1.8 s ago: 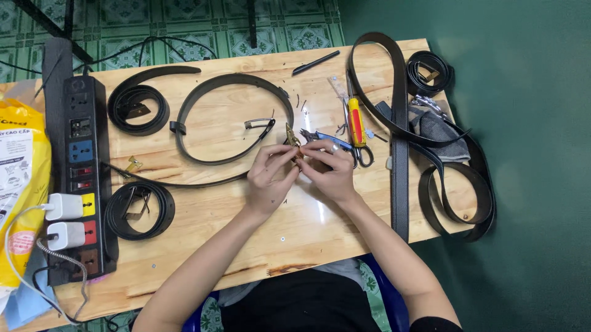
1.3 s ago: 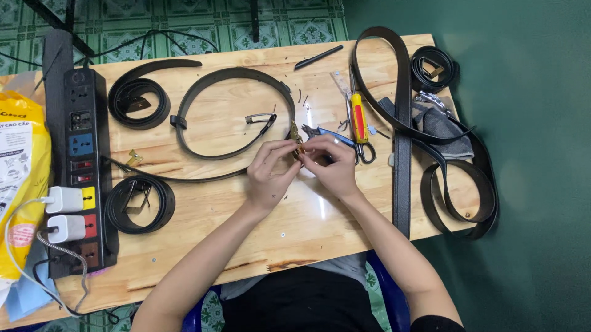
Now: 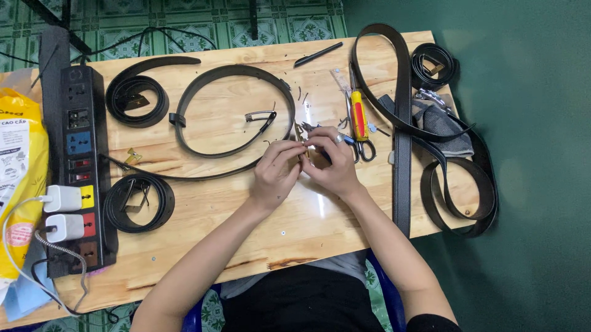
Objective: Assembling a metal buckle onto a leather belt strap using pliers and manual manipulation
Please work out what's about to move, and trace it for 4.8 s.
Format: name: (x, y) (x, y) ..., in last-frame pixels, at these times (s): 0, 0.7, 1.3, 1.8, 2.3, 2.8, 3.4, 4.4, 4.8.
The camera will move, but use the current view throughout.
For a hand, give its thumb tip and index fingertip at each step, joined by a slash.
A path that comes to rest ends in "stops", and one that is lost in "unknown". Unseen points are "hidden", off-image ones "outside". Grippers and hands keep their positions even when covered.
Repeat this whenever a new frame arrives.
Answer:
right hand: (300, 152)/(304, 142) (302, 153)/(314, 145) (303, 156)/(304, 152) (299, 158)/(298, 147) (306, 151)/(303, 138) (309, 151)/(315, 144) (310, 146)/(307, 140) (300, 155)/(298, 149) (308, 146)/(304, 135)

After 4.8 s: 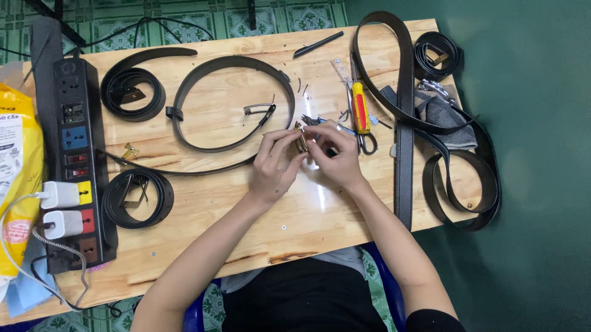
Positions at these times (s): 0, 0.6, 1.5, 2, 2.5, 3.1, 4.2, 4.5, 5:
gold and black metal belt buckle: (301, 140) (303, 145) (309, 147) (312, 150) (315, 153) (306, 147) (311, 148) (308, 144) (306, 147)
left hand: (306, 150)/(299, 133) (309, 155)/(303, 137) (310, 160)/(310, 141) (313, 163)/(314, 144) (317, 165)/(318, 147) (308, 156)/(305, 138) (313, 161)/(309, 144) (311, 159)/(303, 138) (309, 158)/(299, 137)
right hand: (308, 139)/(304, 128) (311, 141)/(304, 133) (327, 136)/(315, 141) (329, 137)/(321, 144) (331, 138)/(323, 151) (303, 155)/(303, 147) (325, 137)/(315, 139) (310, 150)/(305, 142) (312, 142)/(306, 132)

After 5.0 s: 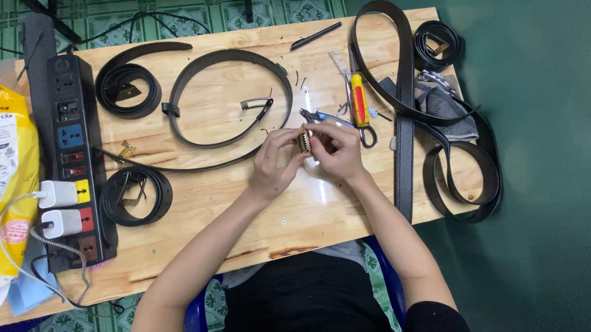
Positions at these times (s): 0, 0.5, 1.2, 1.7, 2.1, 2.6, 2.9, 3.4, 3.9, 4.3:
right hand: (310, 136)/(304, 127) (317, 133)/(310, 131) (303, 144)/(298, 133) (314, 132)/(304, 127) (320, 132)/(311, 134) (303, 151)/(303, 139) (316, 134)/(312, 134) (317, 134)/(307, 129) (308, 147)/(302, 135) (315, 134)/(313, 122)

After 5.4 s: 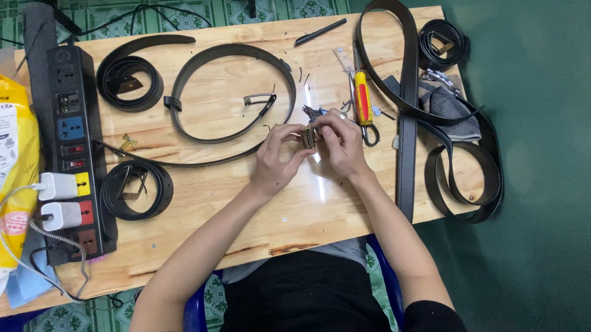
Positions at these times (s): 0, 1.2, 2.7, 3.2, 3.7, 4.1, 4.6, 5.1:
gold and black metal belt buckle: (307, 138) (307, 139) (303, 151) (297, 156) (297, 157) (299, 149) stops
left hand: (312, 150)/(299, 125) (312, 149)/(301, 128) (300, 135)/(307, 128) (296, 131)/(299, 138) (298, 135)/(298, 142) (297, 135)/(296, 135) (304, 140)/(298, 135) (301, 137)/(301, 129)
right hand: (324, 126)/(310, 126) (315, 135)/(308, 126) (313, 133)/(317, 138) (303, 146)/(303, 139) (305, 153)/(306, 139) (303, 147)/(304, 133) (304, 148)/(303, 128) (311, 133)/(311, 125)

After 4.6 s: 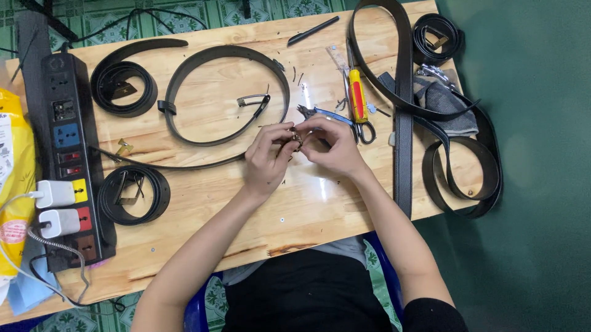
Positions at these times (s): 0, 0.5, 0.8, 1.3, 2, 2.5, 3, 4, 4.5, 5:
left hand: (297, 140)/(291, 136) (295, 138)/(295, 129) (296, 140)/(295, 127) (286, 135)/(288, 132) (282, 133)/(283, 131) (299, 142)/(290, 126) (301, 142)/(295, 128) (302, 144)/(296, 128) (299, 141)/(289, 126) (296, 140)/(288, 125)
right hand: (298, 148)/(297, 128) (304, 133)/(304, 125) (305, 133)/(301, 131) (303, 131)/(297, 131) (292, 145)/(294, 144) (308, 130)/(303, 127) (298, 140)/(303, 125) (303, 136)/(307, 118) (299, 142)/(303, 116) (297, 140)/(302, 123)

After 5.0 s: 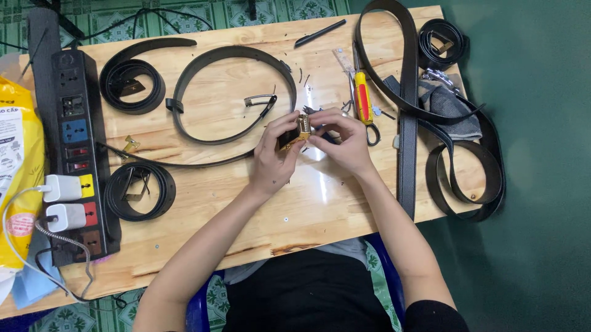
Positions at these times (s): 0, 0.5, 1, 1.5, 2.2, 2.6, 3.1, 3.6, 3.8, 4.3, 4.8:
left hand: (304, 139)/(296, 124) (307, 141)/(300, 127) (306, 141)/(296, 128) (312, 143)/(312, 134) (310, 143)/(304, 131) (314, 146)/(308, 132) (309, 143)/(299, 129) (311, 145)/(301, 126) (309, 144)/(297, 126) stops
right hand: (304, 139)/(309, 123) (312, 133)/(319, 114) (305, 142)/(311, 119) (310, 141)/(316, 119) (309, 145)/(315, 118) (308, 139)/(318, 116) (305, 144)/(313, 119) (312, 134)/(324, 107) (309, 137)/(314, 116) (306, 143)/(309, 122) (313, 131)/(319, 118)

